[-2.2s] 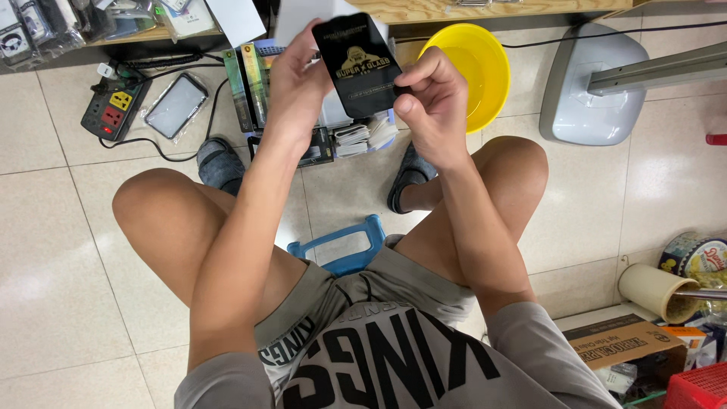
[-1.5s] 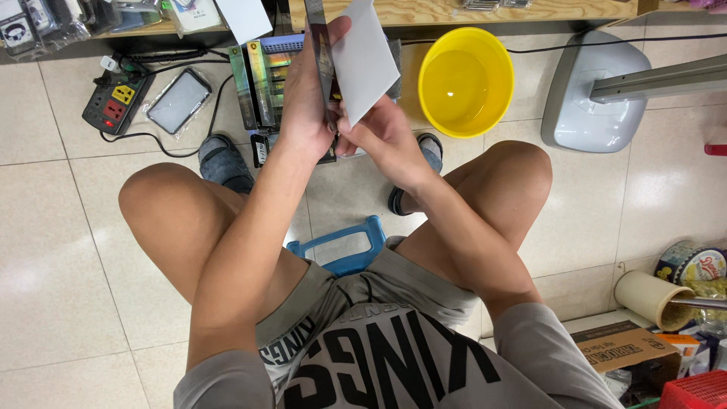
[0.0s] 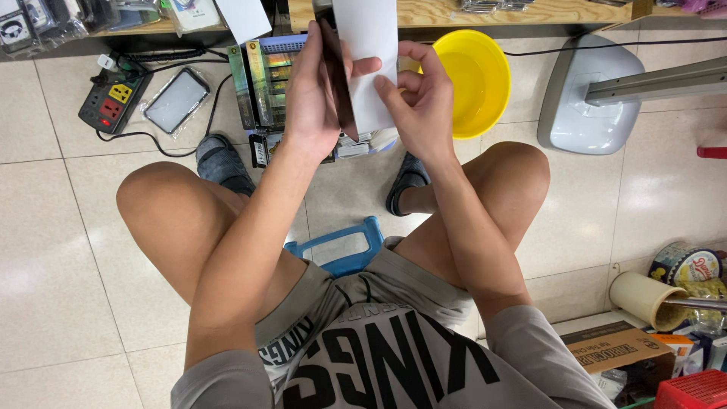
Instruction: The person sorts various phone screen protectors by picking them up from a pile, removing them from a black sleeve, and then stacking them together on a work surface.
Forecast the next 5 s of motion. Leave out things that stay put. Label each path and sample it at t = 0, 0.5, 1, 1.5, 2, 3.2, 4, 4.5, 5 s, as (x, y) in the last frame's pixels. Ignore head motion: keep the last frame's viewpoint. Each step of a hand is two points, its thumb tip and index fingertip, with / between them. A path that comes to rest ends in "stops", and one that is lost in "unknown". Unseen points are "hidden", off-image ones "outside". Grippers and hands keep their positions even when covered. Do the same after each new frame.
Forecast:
black Super Glass screen protector: (337, 74) (359, 80) (373, 92) (381, 99) (396, 91) (386, 97) (393, 105) (396, 109) (391, 88)
white paper sleeve: (370, 62) (388, 88) (399, 104) (399, 116) (379, 54) (366, 39) (375, 41) (379, 46) (394, 103)
left hand: (312, 29)/(343, 61) (347, 43)/(367, 68) (366, 59)/(390, 83) (380, 64)/(407, 81) (425, 143)/(415, 68) (415, 139)/(410, 51) (418, 154)/(415, 66) (418, 160)/(417, 70) (417, 133)/(415, 79)
right hand: (378, 77)/(393, 55) (364, 157)/(384, 44) (362, 147)/(402, 21) (379, 109)/(400, 36) (405, 86)/(411, 58) (401, 111)/(404, 53) (407, 98)/(408, 79) (419, 71)/(408, 73) (393, 101)/(409, 28)

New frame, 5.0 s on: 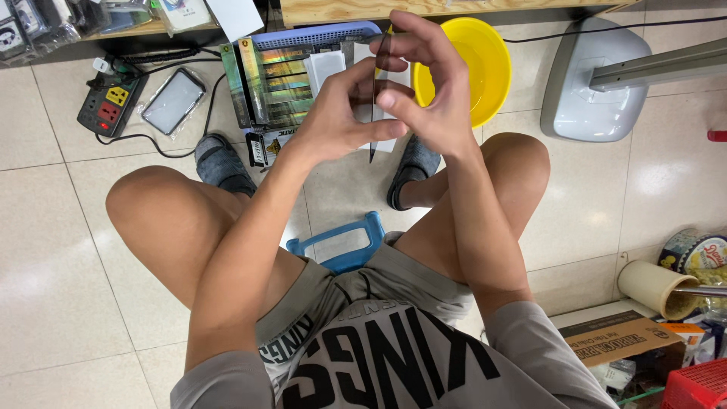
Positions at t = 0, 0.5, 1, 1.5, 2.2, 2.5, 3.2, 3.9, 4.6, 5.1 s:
black Super Glass screen protector: (379, 82) (405, 79) (420, 66) (424, 53) (434, 53) (417, 60) (422, 57) (412, 57) stops
white paper sleeve: (384, 97) (382, 124) (383, 123) (393, 138) (396, 145) (391, 148) (395, 149) (395, 148) (396, 157) (395, 158)
left hand: (407, 127)/(405, 71) (415, 150)/(413, 94) (408, 118)/(414, 83) (384, 80)/(412, 92) (413, 113)/(423, 103) (419, 121)/(406, 102) (370, 82)/(408, 110) (400, 93)/(389, 64) (425, 134)/(402, 83) (418, 126)/(401, 94)
right hand: (380, 96)/(395, 18) (406, 62)/(424, 14) (429, 31)/(451, 9) (505, 5)/outside (493, 14)/(413, 20) (472, 19)/(389, 28) (478, 16)/(394, 34) (468, 24)/(387, 31) (477, 23)/(388, 27) (386, 70)/(393, 34)

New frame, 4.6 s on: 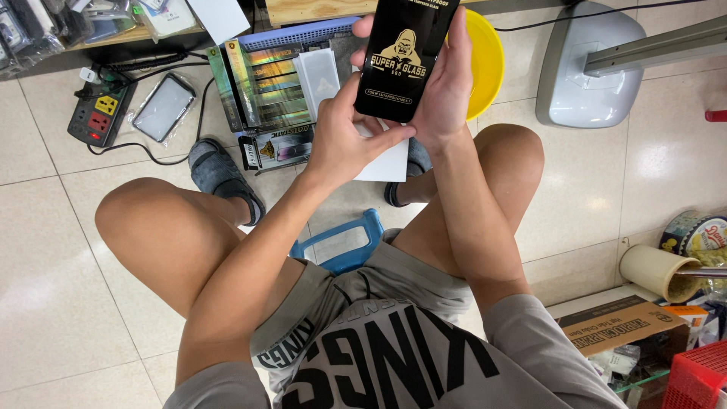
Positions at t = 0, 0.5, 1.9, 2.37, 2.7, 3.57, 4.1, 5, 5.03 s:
black Super Glass screen protector: (402, 55) (397, 54) (408, 73) (403, 71) (403, 76) (393, 59) (388, 66) (393, 63) (395, 62)
white paper sleeve: (386, 157) (385, 158) (382, 166) (382, 168) (382, 170) (380, 167) (380, 167) (370, 168) (370, 168)
left hand: (414, 132)/(388, 81) (406, 124)/(388, 92) (408, 137)/(385, 120) (408, 138)/(383, 124) (408, 139)/(384, 123) (405, 135)/(383, 120) (406, 134)/(382, 119) (396, 133)/(374, 122) (397, 134)/(376, 121)
right hand: (460, 16)/(369, 25) (368, 69)/(374, 32) (382, 35)/(415, 22) (456, 7)/(425, 23) (384, 32)/(405, 42) (355, 58)/(382, 44) (429, 20)/(404, 33) (354, 57)/(377, 51) (357, 54)/(380, 53)

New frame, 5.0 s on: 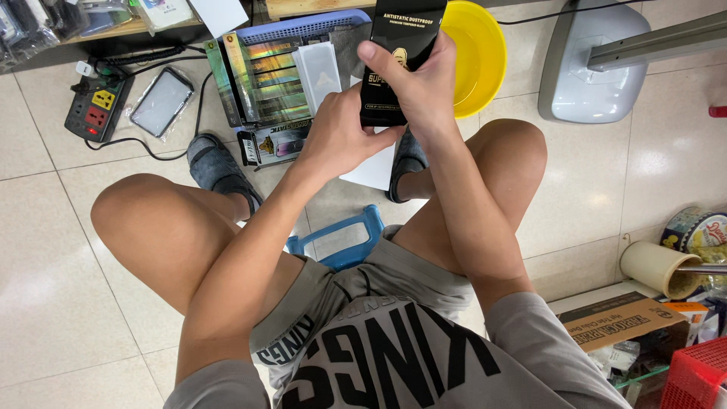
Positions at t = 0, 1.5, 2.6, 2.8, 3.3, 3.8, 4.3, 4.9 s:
black Super Glass screen protector: (400, 56) (387, 57) (382, 73) (427, 40) (472, 26) (448, 31) (422, 33) (398, 49)
white paper sleeve: (374, 164) (378, 158) (334, 76) (347, 64) (368, 94) (372, 108) (378, 126) (376, 124)
left hand: (401, 129)/(379, 116) (401, 125)/(382, 106) (342, 47)/(355, 43) (345, 54)/(349, 71) (371, 85)/(362, 110) (377, 98)/(346, 122) (391, 107)/(354, 127) (388, 98)/(355, 123)
right hand: (362, 47)/(385, 46) (398, 20)/(369, 28) (384, 42)/(387, 72) (447, 3)/(425, 14) outside/(500, 8) outside/(469, 36) outside/(412, 11) (447, 2)/outside

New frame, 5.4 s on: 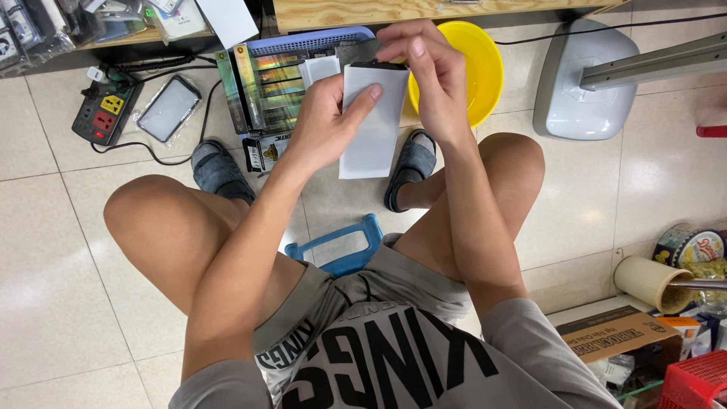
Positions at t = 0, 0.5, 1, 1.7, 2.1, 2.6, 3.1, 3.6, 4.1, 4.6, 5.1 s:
white paper sleeve: (371, 123) (365, 118) (360, 104) (322, 45) (315, 58) (323, 77) (327, 83) hidden hidden hidden hidden
stack of white sleeved screen protectors: (320, 70) (320, 70) (320, 70) (320, 70) (320, 70) (320, 70) (238, 64) (206, 52) (207, 44) (204, 44) (182, 49)
left hand: (379, 87)/(359, 113) (374, 86)/(372, 100) (348, 59)/(351, 87) (270, 38)/(251, 9) (321, 76)/(323, 61) (397, 143)/(400, 128) (417, 158)/(419, 142) (421, 163)/(422, 153) (421, 158)/(418, 154) (425, 162)/(422, 156) (439, 175)/(426, 167)
right hand: (412, 44)/(377, 60) (381, 69)/(368, 71) (397, 40)/(375, 37) (310, 80)/(335, 21) (318, 79)/(326, 51) (311, 102)/(329, 73) (315, 106)/(350, 95) (301, 115)/(336, 97) (302, 120)/(333, 97) (304, 127)/(332, 100) (290, 108)/(316, 100)

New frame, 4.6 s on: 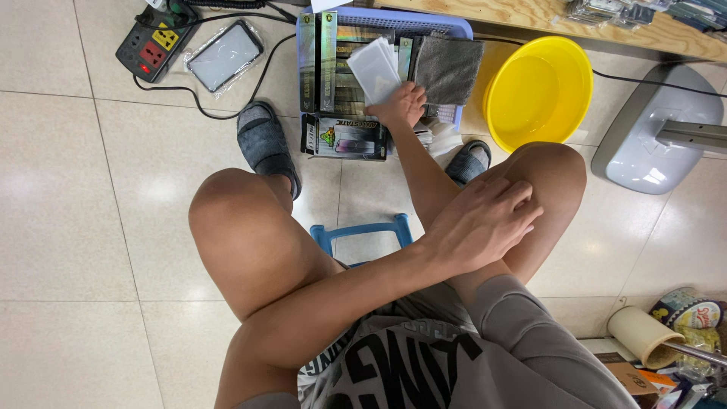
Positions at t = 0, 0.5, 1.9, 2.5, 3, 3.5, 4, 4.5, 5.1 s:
stack of white sleeved screen protectors: (376, 73) (364, 78) (468, 65) (520, 150) (566, 161) (557, 163) (593, 190) (546, 140) (609, 167)
left hand: (530, 222)/(528, 214) (538, 239)/(528, 227) (480, 75)/(357, 2) (498, 87)/(473, 65) (535, 129)/(520, 93) (531, 138)/(515, 85) (543, 159)/(526, 49) (552, 161)/(522, 45) (553, 180)/(537, 50)
right hand: (367, 112)/(405, 90) (358, 89)/(387, 86) (432, 62)/(468, 64) (444, 190)/(495, 100) (486, 156)/(544, 109) (459, 164)/(528, 104) (484, 183)/(512, 102) (586, 99)/(498, 59) (552, 104)/(499, 91)

